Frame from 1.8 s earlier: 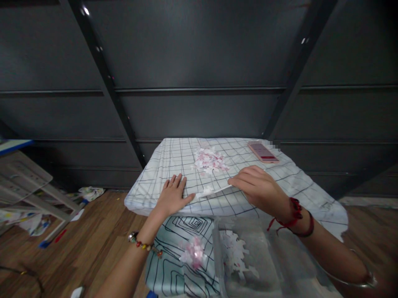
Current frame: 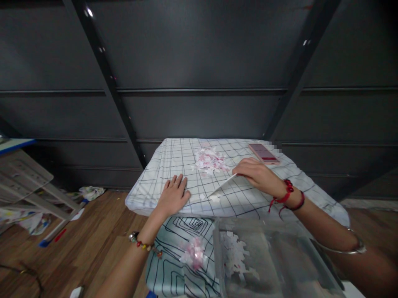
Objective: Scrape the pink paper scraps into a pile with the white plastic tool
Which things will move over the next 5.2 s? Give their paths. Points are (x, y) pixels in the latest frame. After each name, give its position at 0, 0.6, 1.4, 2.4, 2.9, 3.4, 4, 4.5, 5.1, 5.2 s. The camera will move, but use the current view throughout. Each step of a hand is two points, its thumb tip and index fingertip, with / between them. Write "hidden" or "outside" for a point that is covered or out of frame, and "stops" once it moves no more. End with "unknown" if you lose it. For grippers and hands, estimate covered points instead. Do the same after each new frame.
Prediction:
white slotted plastic scraper: (224, 184) (233, 186) (249, 202) (235, 162) (228, 167) (220, 168) (221, 167) (218, 169) (218, 175) (221, 176)
small white paper scrap: (214, 197) (224, 202) (230, 207) hidden hidden hidden hidden hidden hidden hidden
right hand: (240, 172)/(231, 177) (244, 171)/(238, 177) (271, 192)/(261, 202) (247, 157)/(238, 154) (242, 165)/(229, 161) (233, 165)/(222, 162) (236, 167)/(226, 161) (234, 169)/(224, 164) (236, 172)/(223, 169) (240, 172)/(227, 169)

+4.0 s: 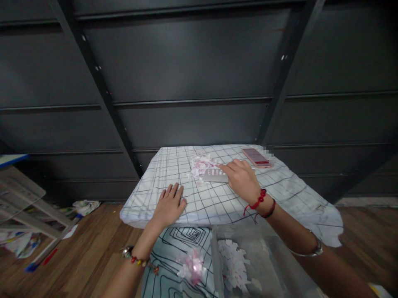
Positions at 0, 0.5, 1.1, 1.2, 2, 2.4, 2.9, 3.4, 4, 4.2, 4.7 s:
white slotted plastic scraper: (215, 175) (212, 177) (212, 183) (215, 183) (218, 190) (210, 210) (212, 221) (227, 176) (219, 178) (212, 174) (214, 175)
right hand: (229, 174)/(219, 169) (227, 176)/(217, 172) (230, 179)/(217, 177) (233, 179)/(220, 177) (237, 186)/(225, 184) (231, 204)/(219, 207) (235, 216)/(219, 215) (243, 175)/(234, 169) (233, 175)/(222, 171) (228, 173)/(217, 169) (229, 175)/(218, 170)

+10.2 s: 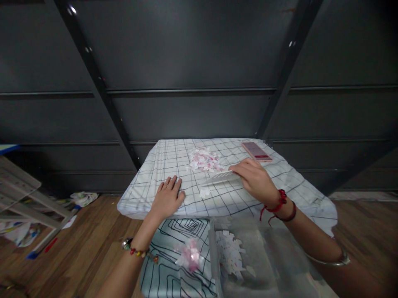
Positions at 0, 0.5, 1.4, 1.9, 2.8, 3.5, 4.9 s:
white slotted plastic scraper: (220, 177) (219, 187) (248, 208) (231, 160) (213, 163) (207, 165) (232, 170)
left hand: (182, 192)/(180, 180) (182, 192)/(180, 180) (183, 192)/(181, 180) (184, 192)/(181, 180) (193, 177)/(179, 167) unknown
right hand: (239, 173)/(226, 172) (238, 176)/(225, 180) (270, 192)/(260, 198) (243, 156)/(236, 153) (219, 158)/(218, 161) (216, 160)/(214, 162) (240, 162)/(240, 166)

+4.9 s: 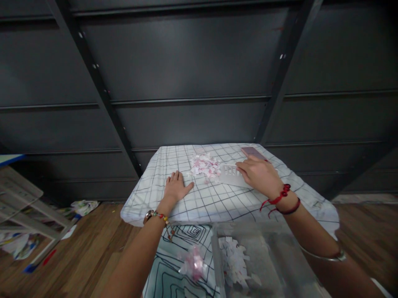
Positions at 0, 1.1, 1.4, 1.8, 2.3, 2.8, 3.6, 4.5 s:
white slotted plastic scraper: (232, 175) (222, 182) (225, 185) (222, 185) (222, 184) (228, 190) (230, 163) (221, 166)
right hand: (239, 167)/(240, 171) (229, 175)/(226, 175) (231, 178)/(228, 178) (228, 177)/(227, 179) (231, 178)/(227, 177) (236, 183)/(232, 183) (239, 156)/(234, 156) (230, 159)/(222, 157)

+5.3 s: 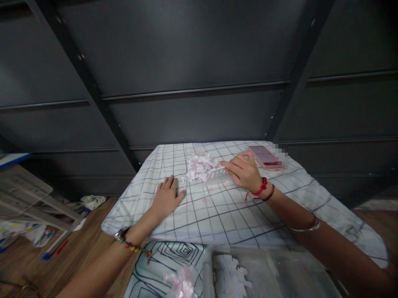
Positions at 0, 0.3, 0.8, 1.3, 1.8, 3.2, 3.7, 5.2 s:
white slotted plastic scraper: (218, 176) (217, 177) (218, 176) (219, 178) (226, 176) (237, 182) (242, 188) (215, 187)
right hand: (228, 168)/(218, 165) (229, 169)/(219, 166) (230, 168)/(220, 165) (231, 169)/(222, 167) (237, 164)/(230, 162) (241, 167)/(239, 170) (242, 172)/(240, 175) (225, 178)/(220, 177)

